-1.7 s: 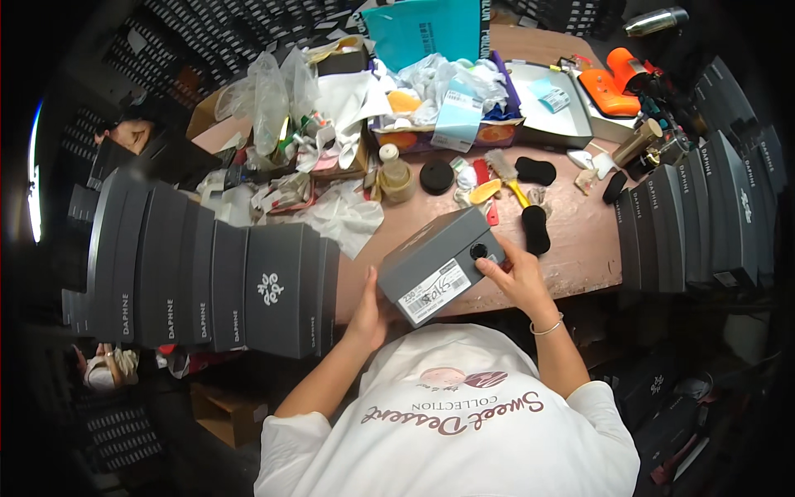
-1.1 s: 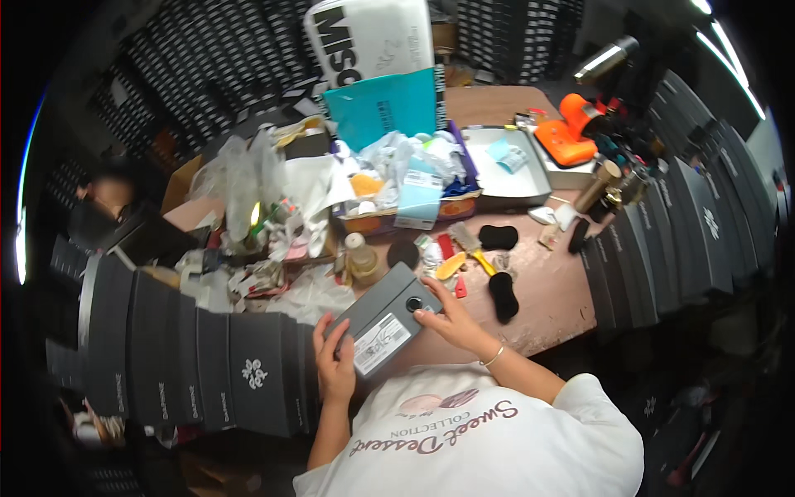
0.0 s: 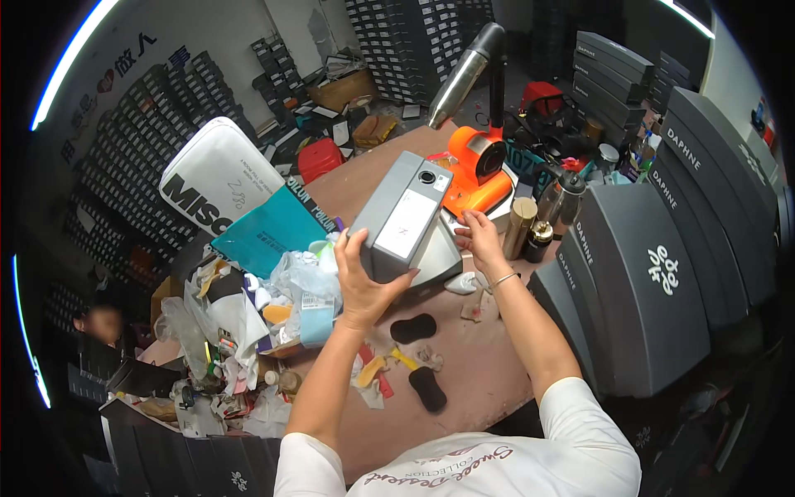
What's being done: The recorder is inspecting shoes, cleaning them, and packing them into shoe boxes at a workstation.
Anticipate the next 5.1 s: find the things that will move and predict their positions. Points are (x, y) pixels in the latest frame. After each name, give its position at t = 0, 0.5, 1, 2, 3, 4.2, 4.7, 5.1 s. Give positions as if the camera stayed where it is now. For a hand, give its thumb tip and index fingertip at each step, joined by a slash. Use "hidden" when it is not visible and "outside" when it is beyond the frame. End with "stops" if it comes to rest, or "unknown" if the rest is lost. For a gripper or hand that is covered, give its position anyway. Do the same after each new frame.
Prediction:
dark gray shoe box: (400, 217) (396, 213) (409, 188) (414, 206) (398, 200) stops
left hand: (409, 274)/(361, 231) (409, 241)/(369, 214) (418, 225)/(393, 185) (428, 208)/(420, 188) (411, 222)/(403, 203) stops
right hand: (466, 211)/(461, 212) (454, 197)/(461, 187) (458, 194)/(463, 191) (445, 176)/(439, 165) (415, 189)/(413, 183) stops

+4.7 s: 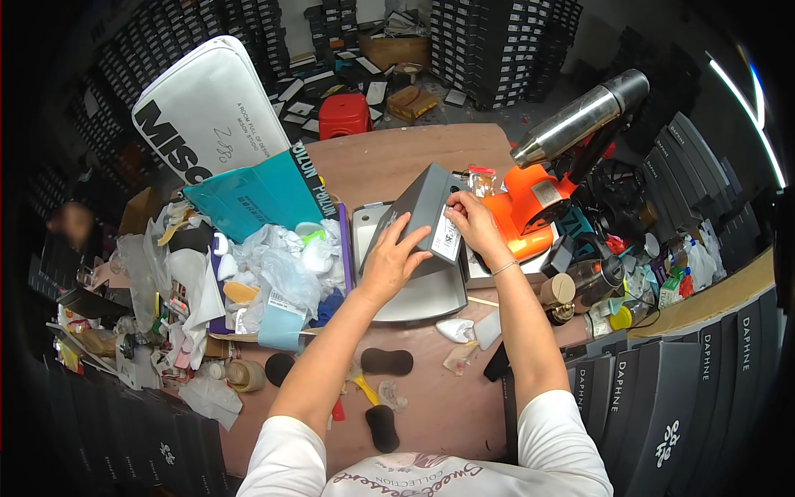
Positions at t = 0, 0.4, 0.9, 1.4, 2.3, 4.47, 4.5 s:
dark gray shoe box: (420, 224) (420, 223) (414, 222) (416, 225) (417, 225) (417, 209) (418, 207)
left hand: (427, 256)/(426, 229) (425, 255)/(425, 227) (430, 255)/(427, 228) (434, 257)/(433, 230) (432, 254)/(431, 227) (411, 244)/(408, 215) (413, 244)/(411, 216)
right hand: (447, 213)/(453, 207) (453, 210)/(453, 202) (453, 205)/(451, 203) (461, 209)/(462, 206) (464, 210)/(463, 204) (432, 200)/(427, 185) (434, 199)/(428, 188)

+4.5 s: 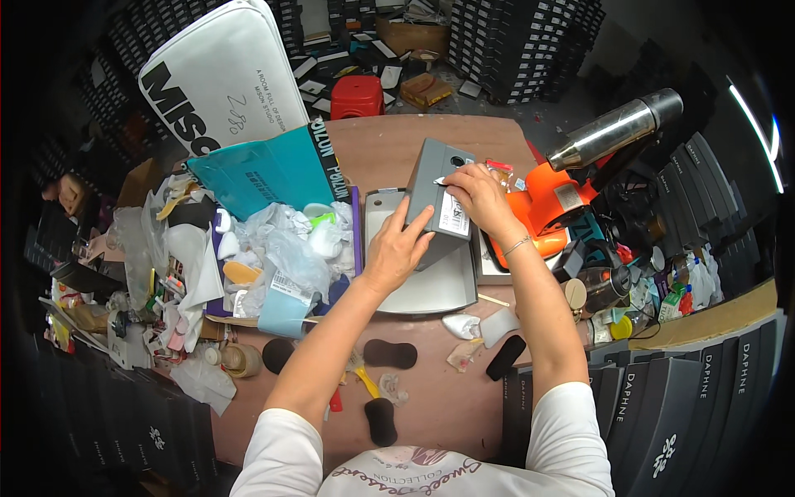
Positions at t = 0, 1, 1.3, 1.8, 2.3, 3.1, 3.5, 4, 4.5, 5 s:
dark gray shoe box: (437, 199) (436, 203) (434, 201) (448, 207) (425, 201) (424, 206) (436, 204) (417, 201) (401, 190) (418, 184)
torn white label scrap: hidden (460, 185) (459, 190) (456, 197) (502, 167) (482, 236) (476, 250) (461, 220) (433, 236) (442, 353)
left hand: (429, 237)/(430, 208) (421, 228)/(421, 200) (421, 226)/(422, 198) (429, 225)/(434, 198) (400, 208)/(404, 182) (417, 234)/(410, 204) (439, 231)/(436, 204) (431, 247)/(385, 211) (422, 238)/(358, 213) (426, 222)/(374, 184)
right hand: (453, 192)/(449, 179) (470, 190)/(472, 180) (451, 198)/(448, 172) (467, 199)/(467, 197) (508, 173)/(505, 172) (482, 230)/(478, 240) (477, 244)/(473, 251) (455, 223)/(459, 219) (426, 240)/(430, 238) (438, 355)/(442, 351)

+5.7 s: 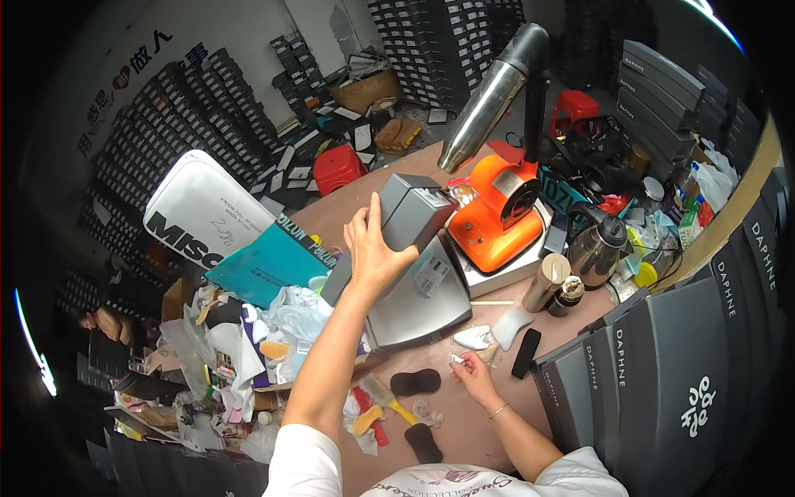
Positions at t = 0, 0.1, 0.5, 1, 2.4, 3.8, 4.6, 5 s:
dark gray shoe box: (404, 226) (405, 226) (418, 221) (420, 221) (396, 223) (408, 230) (333, 467) outside
torn white label scrap: (456, 359) (457, 358) (469, 328) (469, 337) (470, 344) (483, 240) (376, 429) outside
left hand: (410, 250)/(370, 194) (411, 248)/(372, 191) (421, 249)/(386, 187) (421, 248)/(386, 188) (393, 252)/(337, 202) (398, 252)/(354, 193) outside/(288, 485) outside
right hand: (453, 364)/(456, 361) (454, 361)/(459, 357) (462, 332)/(468, 327) (464, 342)/(467, 338) (465, 348)/(468, 344) (476, 244)/(485, 237) (371, 421)/(380, 428) outside

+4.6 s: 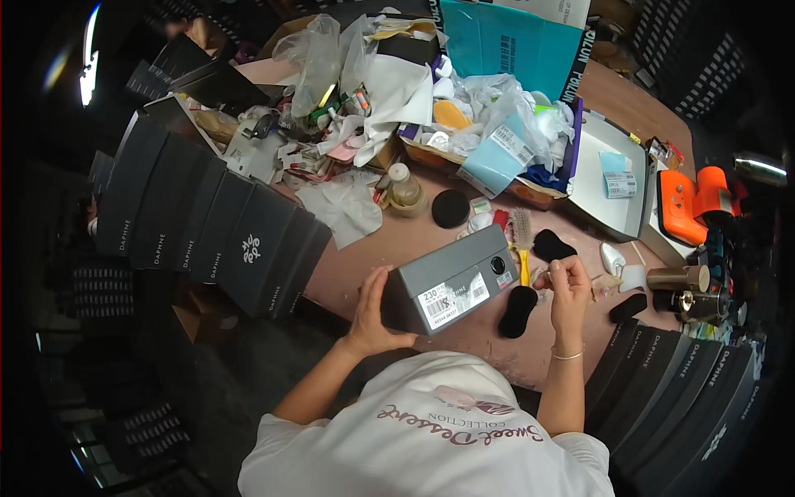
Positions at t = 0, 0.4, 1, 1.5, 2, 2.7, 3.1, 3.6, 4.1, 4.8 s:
dark gray shoe box: (455, 278) (369, 299) (352, 294) (349, 297) (353, 295) (348, 296) (350, 293) (354, 297) (357, 294) (364, 298)
torn white label scrap: (550, 271) (375, 314) hidden hidden hidden hidden hidden hidden hidden (347, 321)
left hand: (411, 334)/(382, 269) (341, 330)/(330, 273) (338, 307)/(342, 287) (337, 310)/(343, 289) (336, 304)/(342, 281) (336, 305)/(344, 281) (335, 304)/(343, 280) (333, 305)/(340, 280) (330, 299)/(340, 277) (334, 304)/(341, 284)
right hand: (555, 261)/(553, 273) (378, 336)/(371, 322) (340, 347)/(334, 335) (353, 342)/(346, 331) (345, 345)/(340, 333) (345, 348)/(345, 344) (352, 344)/(349, 334) (350, 337)/(344, 331) (334, 335)/(342, 322) (348, 327)/(349, 328)

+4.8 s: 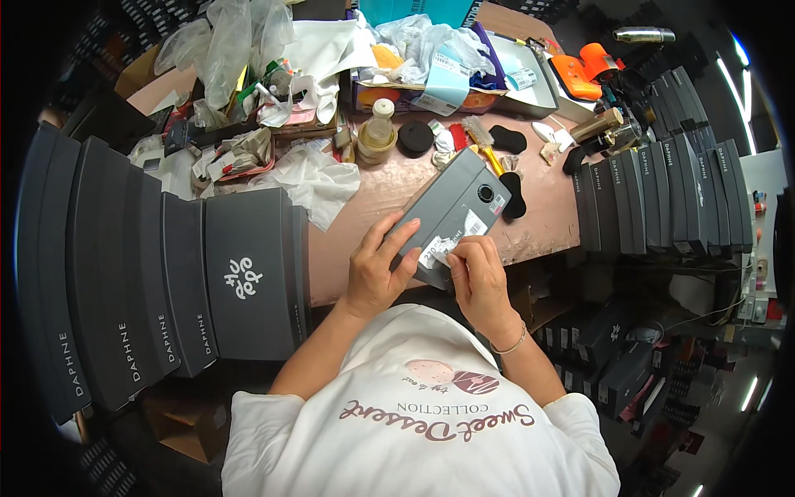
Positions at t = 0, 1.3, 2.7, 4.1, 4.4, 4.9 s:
dark gray shoe box: (452, 216) (416, 222) (496, 211) (456, 216) stops
torn white label scrap: (447, 252) (555, 299) hidden hidden hidden hidden
left hand: (416, 250)/(413, 223) (390, 248)/(367, 208) (519, 177)/(520, 150) (344, 227)/(335, 219) (357, 195)/(349, 187) (425, 94)/(405, 94)
right hand: (449, 258)/(456, 255) (564, 295)/(559, 294) (570, 281)/(566, 284) (487, 141)/(488, 136) (449, 125)/(452, 118) (452, 113)/(453, 103)

